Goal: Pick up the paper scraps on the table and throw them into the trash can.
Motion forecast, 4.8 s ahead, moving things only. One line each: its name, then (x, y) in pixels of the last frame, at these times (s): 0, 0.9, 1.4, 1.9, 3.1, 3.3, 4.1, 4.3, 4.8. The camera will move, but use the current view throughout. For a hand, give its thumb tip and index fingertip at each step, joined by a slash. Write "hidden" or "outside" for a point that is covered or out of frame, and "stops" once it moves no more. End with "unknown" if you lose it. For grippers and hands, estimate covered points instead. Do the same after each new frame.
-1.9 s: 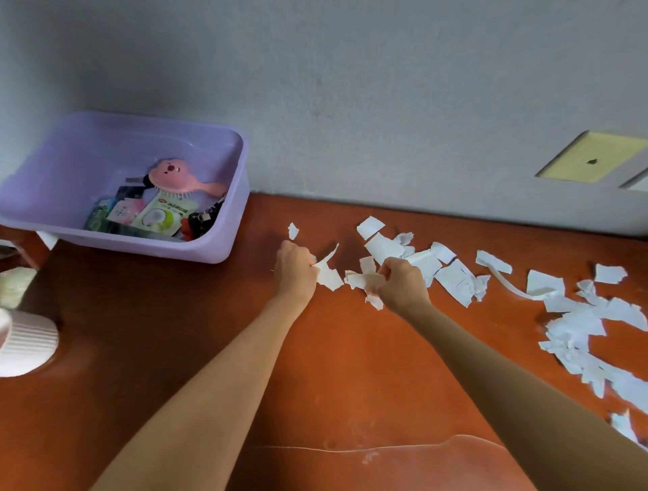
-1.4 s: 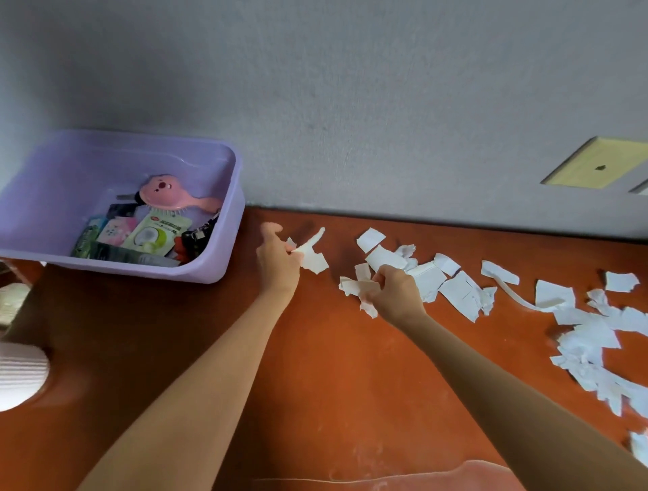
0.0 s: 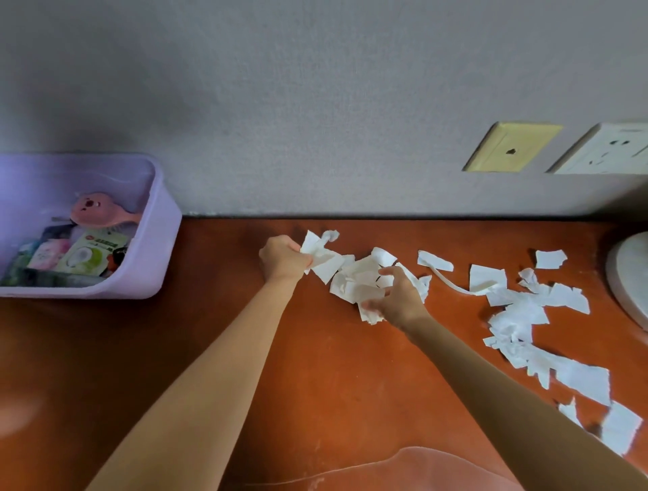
bunch of white paper scraps: (314, 249) outside outside outside hidden hidden hidden hidden hidden
bunch of white paper scraps: (369, 297) outside outside outside hidden hidden hidden hidden hidden
left hand: (308, 259)/(303, 253) outside outside outside outside outside outside outside (357, 362)/(365, 374)
right hand: (361, 303)/(378, 269) outside outside outside outside outside outside outside (455, 356)/(451, 325)

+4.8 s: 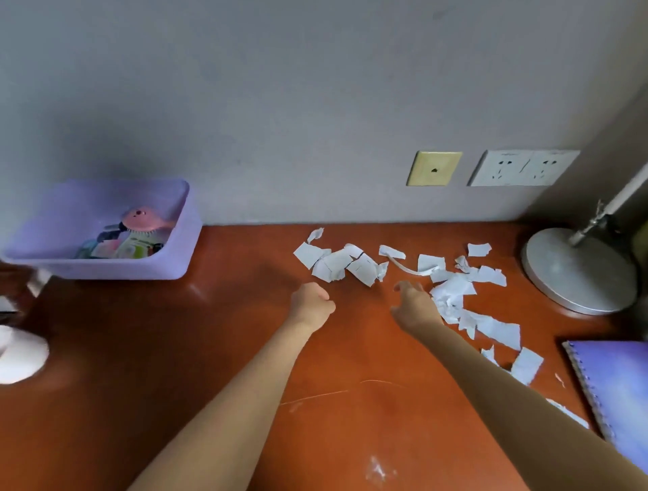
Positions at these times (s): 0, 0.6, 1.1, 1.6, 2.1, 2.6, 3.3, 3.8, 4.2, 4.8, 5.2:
bunch of white paper scraps: (326, 263) (334, 261) (336, 266) (320, 260) (317, 265) (291, 279) outside outside outside outside outside
bunch of white paper scraps with a long strip: (364, 269) (369, 270) (368, 271) (359, 269) (349, 264) (341, 282) (96, 463) outside outside outside outside
left hand: (326, 305)/(327, 302) (325, 264)/(328, 264) (339, 265)/(320, 253) (315, 256)/(310, 256) (311, 264)/(299, 253) (286, 279)/(281, 271) outside outside outside outside outside
right hand: (396, 305)/(396, 287) (398, 275)/(394, 274) (367, 274)/(381, 254) (358, 273)/(366, 262) (353, 271)/(358, 263) (340, 290)/(343, 286) outside outside outside outside outside

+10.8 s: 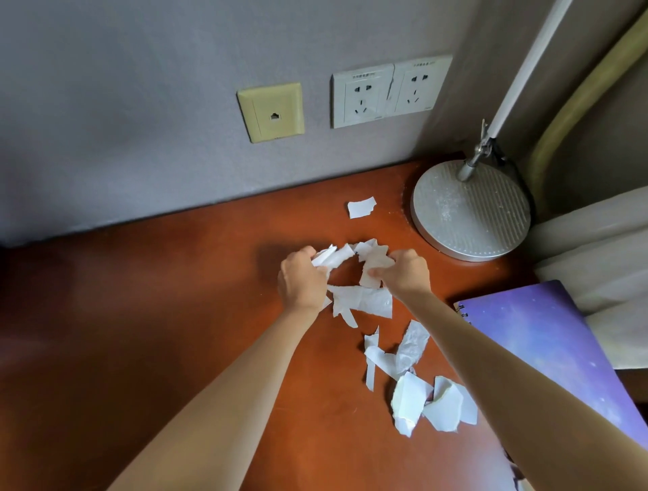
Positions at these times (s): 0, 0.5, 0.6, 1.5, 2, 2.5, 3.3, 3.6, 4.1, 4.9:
bunch of white paper scraps: (330, 258) (231, 282) (167, 315) outside outside outside outside hidden hidden hidden
bunch of white paper scraps: (374, 261) (308, 287) (260, 311) outside outside outside outside hidden hidden hidden
left hand: (318, 262)/(314, 253) (226, 295)/(225, 310) (165, 331)/(167, 339) outside outside outside outside outside unknown
right hand: (367, 268)/(382, 269) (307, 293)/(312, 292) (259, 317)/(264, 316) outside outside outside outside outside unknown

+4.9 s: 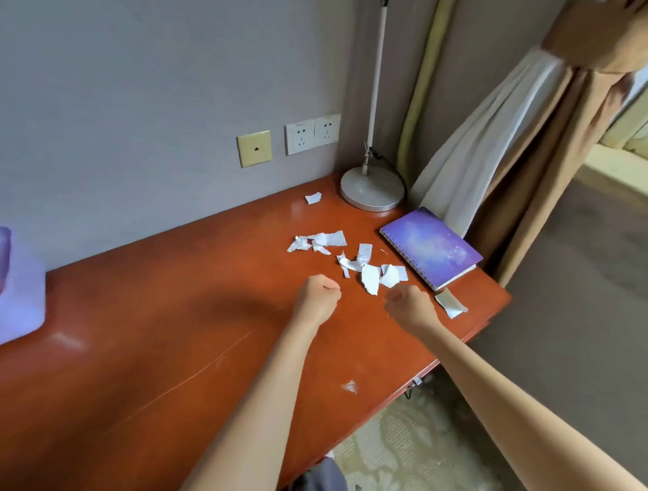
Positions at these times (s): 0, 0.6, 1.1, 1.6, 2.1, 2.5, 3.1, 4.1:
bunch of white paper scraps: (392, 275) (389, 276) (390, 280) (438, 297) (450, 308) (427, 302) (392, 279) (388, 282)
left hand: (333, 292)/(340, 290) (354, 282)/(363, 281) (357, 279)/(356, 278) (399, 286)/(404, 284) (387, 299)/(390, 299) (384, 289)/(386, 290) (375, 279)/(362, 269) (357, 269)/(351, 269)
right hand: (392, 300)/(385, 299) (388, 276)/(398, 260) (393, 278)/(397, 273) (445, 292)/(445, 274) (453, 305)/(460, 299) (431, 295)/(433, 294) (403, 270)/(397, 257) (402, 274)/(397, 269)

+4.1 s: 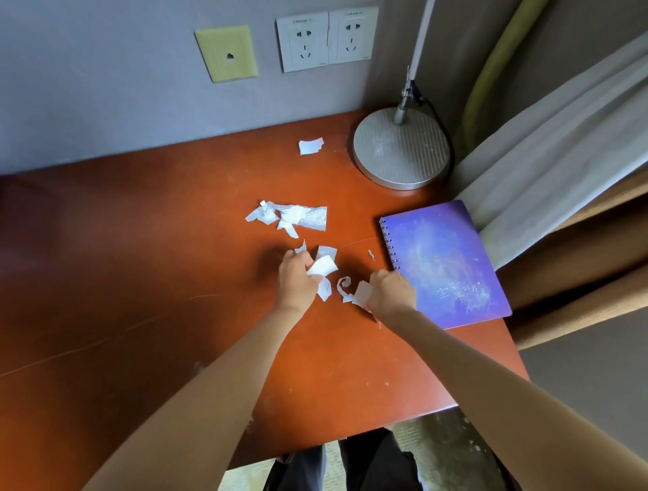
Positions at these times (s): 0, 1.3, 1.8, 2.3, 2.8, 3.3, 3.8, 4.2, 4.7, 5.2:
bunch of white paper scraps: (322, 271) (307, 298) (286, 295) (281, 293) (24, 419) outside outside outside outside outside
bunch of white paper scraps: (360, 295) (364, 305) (350, 301) (355, 294) (138, 373) outside outside outside outside outside
left hand: (318, 271)/(311, 267) (301, 299)/(293, 286) (280, 292)/(274, 287) (276, 288)/(268, 283) (16, 413)/(2, 412) outside outside outside outside outside
right hand: (378, 295)/(378, 283) (366, 313)/(372, 290) (345, 303)/(347, 273) (343, 285)/(349, 275) (115, 366)/(123, 346) outside outside outside outside outside

